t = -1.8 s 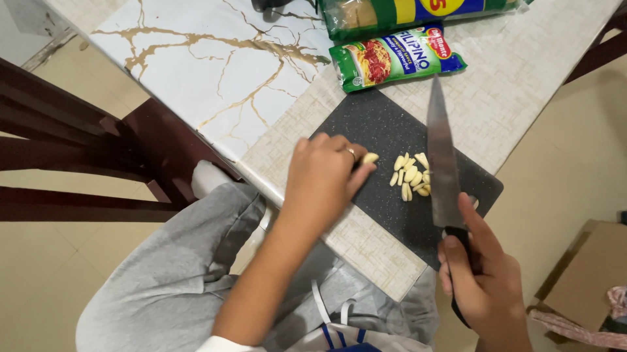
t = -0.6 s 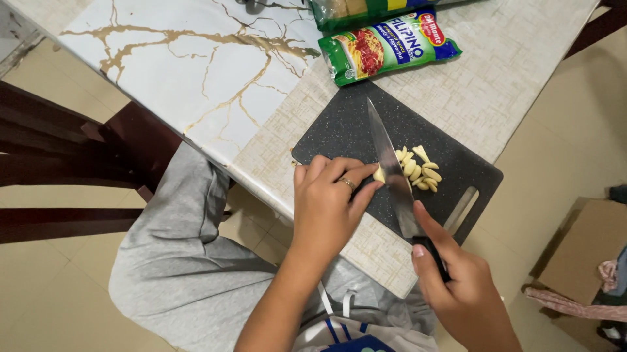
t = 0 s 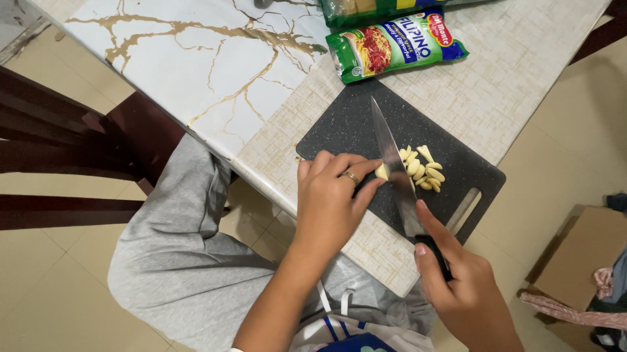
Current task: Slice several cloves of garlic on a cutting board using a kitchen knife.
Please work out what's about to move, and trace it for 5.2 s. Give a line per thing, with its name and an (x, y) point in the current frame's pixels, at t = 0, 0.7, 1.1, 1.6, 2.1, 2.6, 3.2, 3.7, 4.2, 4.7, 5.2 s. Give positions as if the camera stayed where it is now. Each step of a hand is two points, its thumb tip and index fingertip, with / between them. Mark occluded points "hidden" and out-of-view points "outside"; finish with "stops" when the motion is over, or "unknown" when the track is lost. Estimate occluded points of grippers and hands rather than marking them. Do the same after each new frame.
kitchen knife with black handle: (406, 199) (401, 196) (402, 195) (400, 190) (407, 215) (404, 198) stops
right hand: (415, 249)/(419, 206) (407, 254)/(412, 204) (405, 253)/(411, 203) (407, 249)/(406, 190) (418, 273)/(419, 217) (413, 252)/(417, 195) (411, 250)/(416, 196) (412, 250)/(418, 198) (413, 253)/(420, 200) stops

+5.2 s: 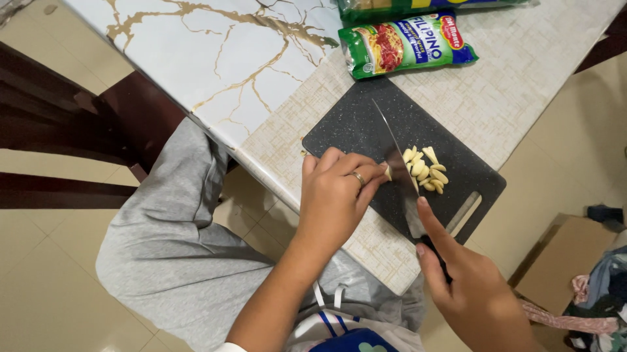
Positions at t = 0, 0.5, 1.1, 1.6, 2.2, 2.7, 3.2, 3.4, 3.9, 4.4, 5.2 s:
kitchen knife with black handle: (410, 200) (404, 191) (411, 238) (410, 229) (412, 215) (399, 226) (391, 228) (415, 225) (434, 217) (409, 214) (408, 212)
peeled garlic clove: (387, 172) (387, 172) (385, 171) (380, 168) (389, 153) (389, 153) (389, 153) (389, 153) (389, 153) (389, 164) (388, 165)
flat tapered garlic slice: hidden hidden hidden hidden (401, 186) (393, 203) (373, 170) (334, 127) (339, 136) (344, 144) (344, 144)
left hand: (384, 181)/(383, 174) (383, 181)/(383, 172) (381, 181)/(378, 166) (377, 179)/(375, 167) (378, 179)/(386, 158) (391, 209)/(394, 194) (383, 184)/(376, 163) (349, 144)/(339, 128) (372, 161)/(378, 122) (385, 177)/(385, 169) (385, 179)/(384, 173)
right hand: (417, 255)/(424, 201) (409, 246)/(412, 183) (413, 292)/(412, 242) (414, 280)/(413, 233) (418, 271)/(462, 211) (407, 280)/(451, 223) (405, 287)/(440, 220) (432, 288)/(464, 224) (443, 266)/(454, 214) (420, 260)/(417, 207) (421, 260)/(418, 207)

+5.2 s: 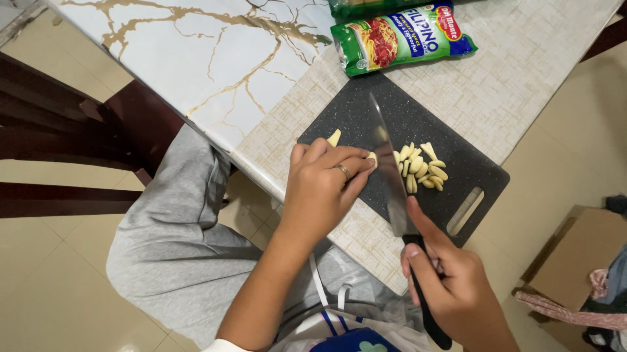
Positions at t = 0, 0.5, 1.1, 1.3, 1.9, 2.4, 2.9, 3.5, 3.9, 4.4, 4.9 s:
kitchen knife with black handle: (398, 205) (396, 200) (393, 196) (394, 194) (391, 198) (389, 196) (390, 194) (390, 198) stops
right hand: (411, 252)/(408, 199) (402, 253)/(402, 202) (394, 244)/(394, 188) (401, 243)/(399, 186) (397, 249)/(397, 187) (388, 238)/(390, 182) (399, 244)/(396, 182) (395, 245)/(397, 187) (402, 250)/(400, 197) (400, 246)/(398, 187) (396, 248)/(392, 188)

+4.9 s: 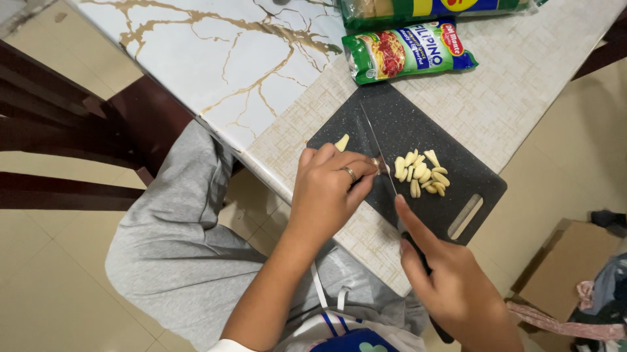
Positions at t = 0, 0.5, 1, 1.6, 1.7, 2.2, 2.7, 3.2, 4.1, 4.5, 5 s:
kitchen knife with black handle: (398, 203) (399, 198) (399, 207) (398, 211) (396, 211) (401, 218) (439, 244) (512, 215) (499, 215) (463, 207) (424, 225)
peeled garlic clove: (375, 163) (377, 165) (380, 169) hidden hidden hidden (374, 158) (382, 180) (418, 193) stops
oval garlic slice: (399, 166) (399, 166) (399, 166) (399, 166) (399, 166) (399, 166) (399, 166) (399, 166) (404, 173) (383, 175) (382, 166)
left hand: (372, 179)/(372, 172) (372, 178)/(372, 174) (371, 176)/(371, 167) (395, 169)/(388, 161) (388, 176)/(383, 164) (391, 148)/(392, 146) (384, 127)/(390, 130) (370, 165)/(373, 171) (393, 170)/(401, 168) (372, 192)/(386, 169) (380, 195)/(388, 173)
right hand: (404, 251)/(402, 191) (406, 243)/(405, 190) (405, 255)/(403, 204) (401, 258)/(400, 212) (400, 260)/(397, 210) (407, 269)/(408, 221) (464, 300)/(460, 260) (517, 274)/(531, 232) (501, 272)/(516, 229) (471, 267)/(481, 222) (436, 272)/(432, 229)

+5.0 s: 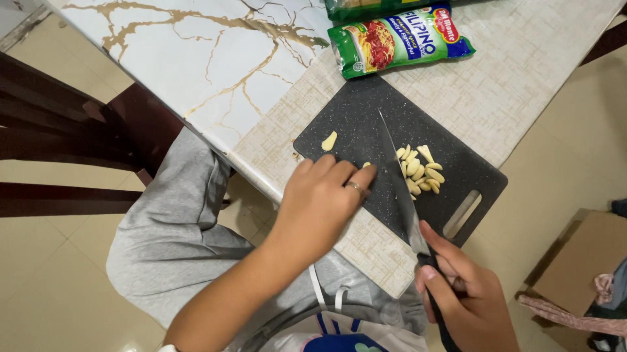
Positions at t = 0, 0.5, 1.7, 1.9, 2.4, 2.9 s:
kitchen knife with black handle: (415, 225) (398, 222) (397, 217) (397, 216) (393, 215) (391, 218)
oval garlic slice: (366, 167) (371, 179) (370, 173) stops
left hand: (365, 197)/(371, 174) (369, 189)/(368, 170) (366, 192)/(368, 184) stops
right hand: (428, 273)/(424, 229) (412, 271)/(407, 225) (410, 265)/(406, 220) (410, 260)/(405, 217) (399, 263)/(399, 216) (401, 270)/(396, 219)

